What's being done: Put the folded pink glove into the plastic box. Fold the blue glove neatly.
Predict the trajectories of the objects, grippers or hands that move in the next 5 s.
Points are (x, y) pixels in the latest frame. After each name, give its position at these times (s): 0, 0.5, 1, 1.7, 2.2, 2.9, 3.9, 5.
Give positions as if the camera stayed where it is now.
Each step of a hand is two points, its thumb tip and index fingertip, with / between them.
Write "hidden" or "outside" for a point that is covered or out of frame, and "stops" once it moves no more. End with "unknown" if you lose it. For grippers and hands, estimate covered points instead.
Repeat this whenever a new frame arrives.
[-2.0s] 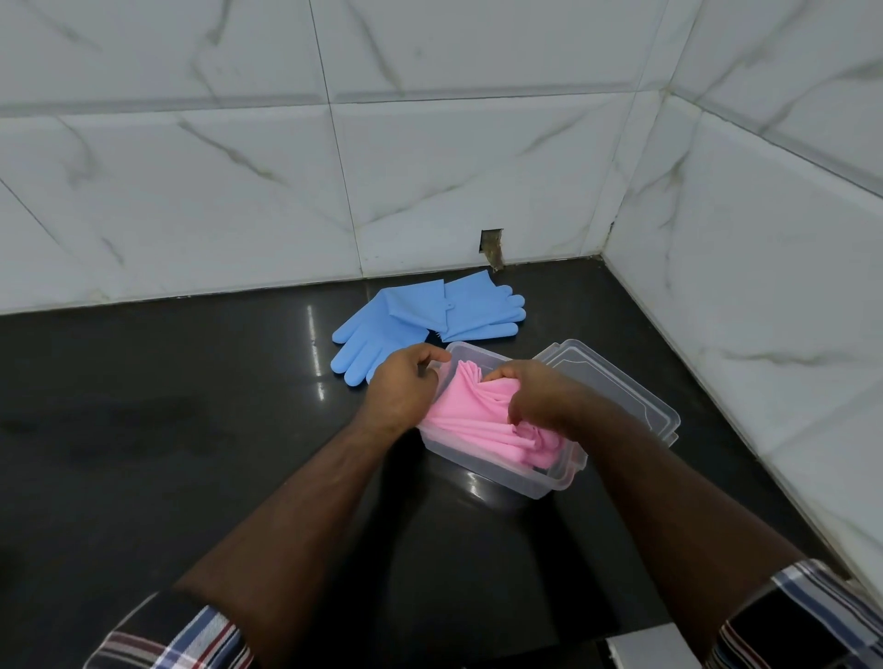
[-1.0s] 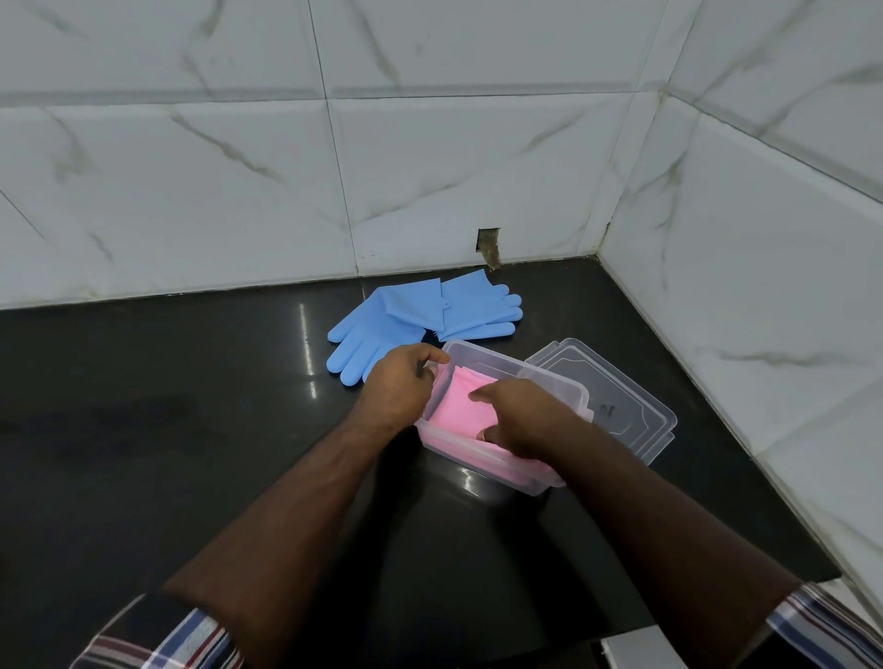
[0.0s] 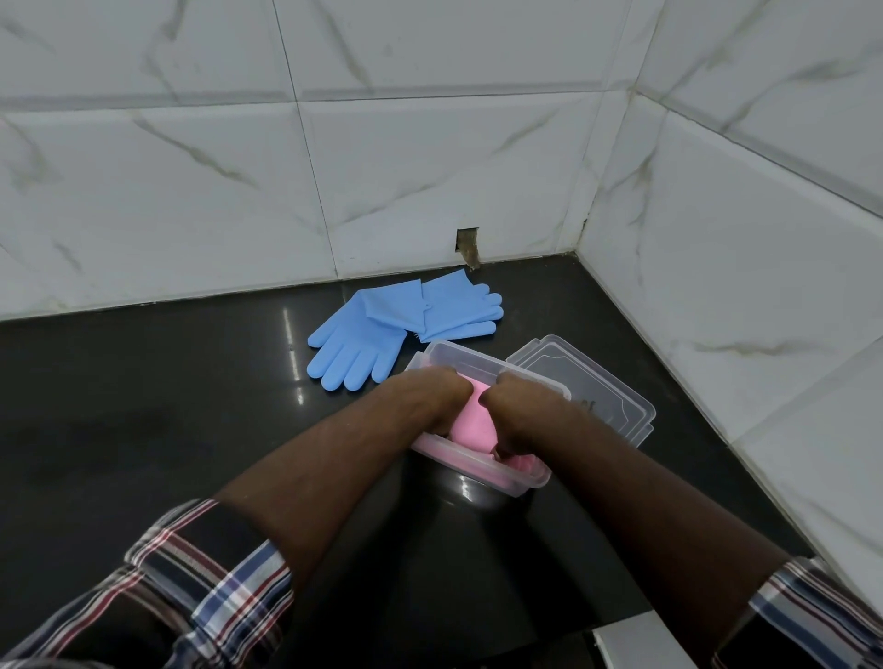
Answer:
pink rubber glove: (473, 425) (476, 425) (474, 432) (473, 429) (469, 427) (560, 391) stops
clear plastic box: (488, 421) (488, 421) (488, 421) (488, 421) (488, 421) (490, 420) (564, 385) (570, 383)
clear plastic lid: (585, 390) (585, 390) (585, 390) (585, 390) (585, 390) (585, 390) (612, 340) (619, 359)
left hand: (441, 438)/(455, 399) (444, 440)/(460, 397) (454, 444)/(475, 392) (444, 441)/(468, 394) (446, 437)/(472, 386) (446, 373)/(461, 367) (515, 376)/(521, 359) (325, 318)/(326, 337)
right hand: (489, 456)/(490, 410) (486, 448)/(484, 405) (491, 459)/(481, 399) (498, 449)/(488, 417) (498, 457)/(486, 424) (513, 375)/(506, 349) (622, 372)/(623, 368) (414, 409)/(417, 377)

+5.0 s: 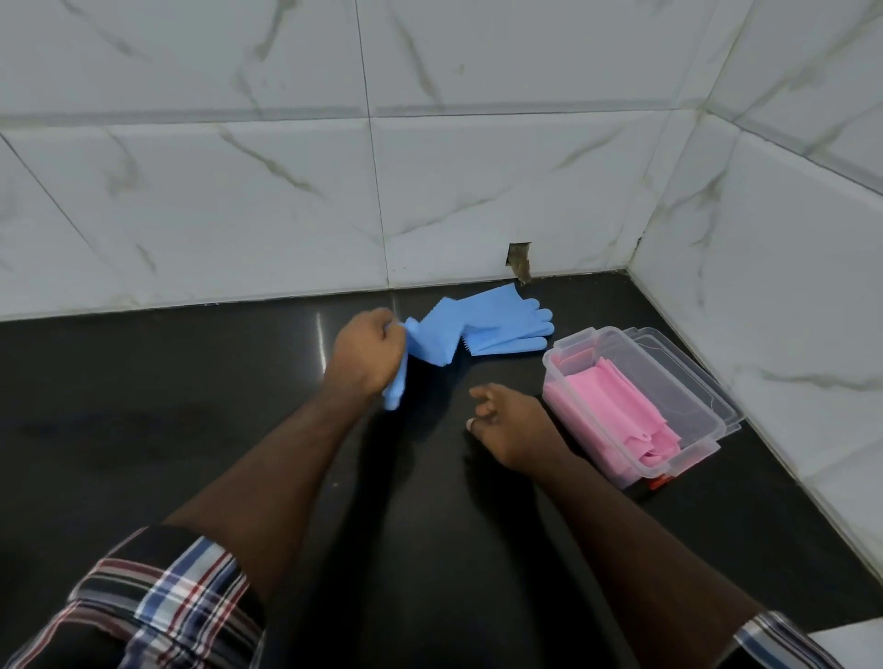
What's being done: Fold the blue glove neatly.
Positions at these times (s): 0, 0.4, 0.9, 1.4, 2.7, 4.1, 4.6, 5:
blue rubber glove: (418, 343) (420, 331) (418, 439) (420, 417) (430, 429) (432, 485) (437, 497) (437, 497)
left hand: (387, 327)/(387, 346) (415, 321)/(416, 278) (345, 380)/(363, 408) (360, 431)/(357, 430) (427, 487)/(416, 458) (421, 486)/(399, 434) (443, 433)/(443, 407) (481, 354)/(484, 348)
right hand: (470, 422)/(472, 391) (442, 408)/(487, 342) (506, 430)/(514, 408) (497, 391)/(490, 364) (479, 455)/(468, 457) (449, 472)/(452, 430) (493, 436)/(482, 411) (489, 439)/(478, 421)

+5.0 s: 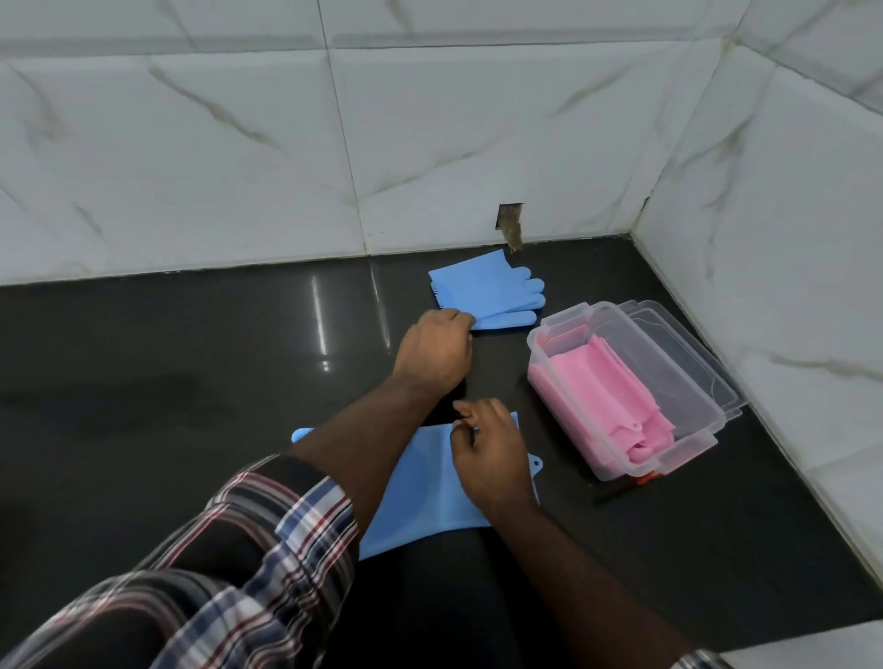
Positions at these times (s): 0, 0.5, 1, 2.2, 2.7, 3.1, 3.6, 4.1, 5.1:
blue rubber glove: (484, 291) (478, 295) (433, 316) (397, 357) (406, 307) (382, 310) (394, 390) (397, 462) (399, 479)
left hand: (462, 332)/(465, 324) (436, 310)/(438, 305) (432, 341)/(427, 337) (387, 283)/(413, 271) (360, 302)/(389, 310) (369, 270)/(401, 281) (328, 369)/(361, 380) (311, 465)/(318, 440) (283, 447)/(285, 453)
right hand: (465, 425)/(455, 406) (464, 422)/(455, 409) (462, 425)/(455, 408) (439, 381)/(437, 360) (507, 294)/(478, 302) (473, 345)/(442, 373) (500, 386)/(479, 369) (488, 434)/(486, 417) (508, 433)/(509, 443)

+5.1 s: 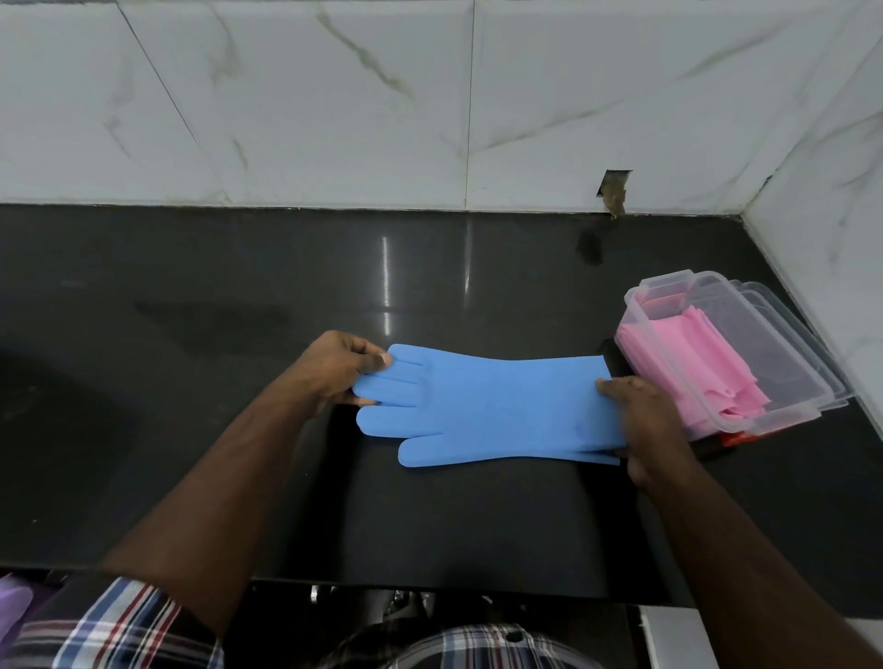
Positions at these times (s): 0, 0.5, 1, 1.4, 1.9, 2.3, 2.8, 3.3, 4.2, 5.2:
left hand: (388, 360)/(388, 367) (392, 361)/(387, 370) (390, 362)/(385, 371) (373, 363)/(368, 370) (359, 389)/(361, 389) (364, 388)/(360, 389) (400, 474)/(401, 463) (399, 454)/(398, 450) (355, 412)/(348, 415) (360, 383)/(352, 379)
right hand: (594, 381)/(593, 390) (604, 386)/(599, 389) (599, 391)/(598, 396) (515, 409)/(508, 393) (413, 439)/(411, 434) (416, 435)/(413, 432) (396, 445)/(403, 419) (420, 434)/(423, 427) (434, 383)/(434, 374) (514, 381)/(532, 370)

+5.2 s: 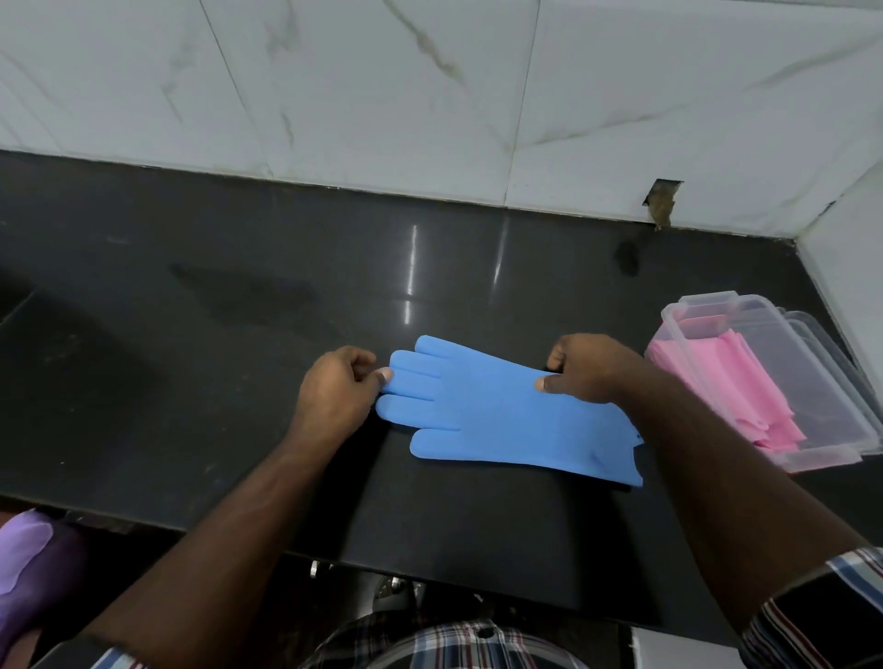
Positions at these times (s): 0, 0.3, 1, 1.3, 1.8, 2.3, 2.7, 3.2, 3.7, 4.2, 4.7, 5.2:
blue rubber glove: (506, 417) (506, 417) (506, 417) (506, 417) (506, 417) (511, 414) (511, 414) (506, 410) (483, 422) (485, 406) (467, 399) (447, 396)
blue rubber glove: (506, 411) (506, 410) (508, 411) (510, 411) (513, 412) (512, 410) (512, 410) (507, 404) (501, 400) (494, 389) (472, 383) (449, 388)
left hand: (383, 368)/(375, 362) (513, 408)/(511, 375) (526, 417)/(511, 368) (528, 417)/(513, 366) (528, 417)/(515, 367) (525, 416)/(512, 366) (524, 416)/(512, 365) (519, 411)/(513, 367) (560, 344)/(545, 379) (479, 370)/(491, 366) (440, 365)/(457, 360) (407, 376)/(411, 377)
right hand: (537, 384)/(556, 375) (558, 388)/(568, 371) (613, 400)/(602, 359) (614, 390)/(616, 326) (618, 436)/(624, 394) (618, 427)/(625, 388) (612, 440)/(617, 407) (584, 417)/(603, 367) (525, 405)/(507, 364) (497, 438)/(531, 376) (507, 444)/(514, 384) (494, 447)/(495, 390)

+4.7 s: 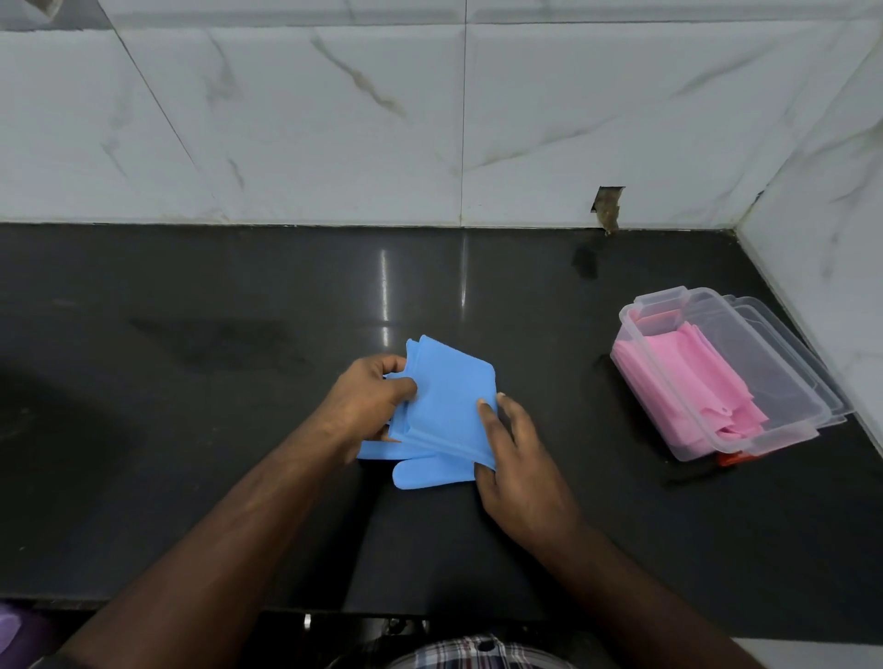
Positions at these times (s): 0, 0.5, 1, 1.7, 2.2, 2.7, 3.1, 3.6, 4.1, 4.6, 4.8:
blue rubber glove: (441, 423) (422, 423) (415, 427) (407, 428) (403, 429) (401, 430) (403, 430) (404, 431) (412, 429) (412, 425) (403, 414)
blue rubber glove: (444, 407) (421, 415) (414, 420) (407, 421) (402, 424) (400, 424) (402, 425) (403, 425) (412, 425) (411, 419) (402, 409)
left hand: (409, 394)/(426, 387) (378, 409)/(382, 410) (365, 420)/(366, 419) (368, 400)/(354, 408) (364, 414)/(352, 394) (356, 414)/(343, 378) (373, 418)/(375, 383) (375, 419)/(371, 377) (376, 419)/(370, 374) (377, 418)/(369, 376) (380, 404)/(356, 357)
right hand: (487, 463)/(486, 402) (474, 468)/(468, 411) (457, 469)/(462, 407) (456, 480)/(452, 415) (426, 422)/(439, 376) (383, 436)/(396, 389) (383, 440)/(393, 391) (392, 437)/(405, 389) (442, 412)/(475, 366) (412, 437)/(432, 404) (422, 430)/(429, 388)

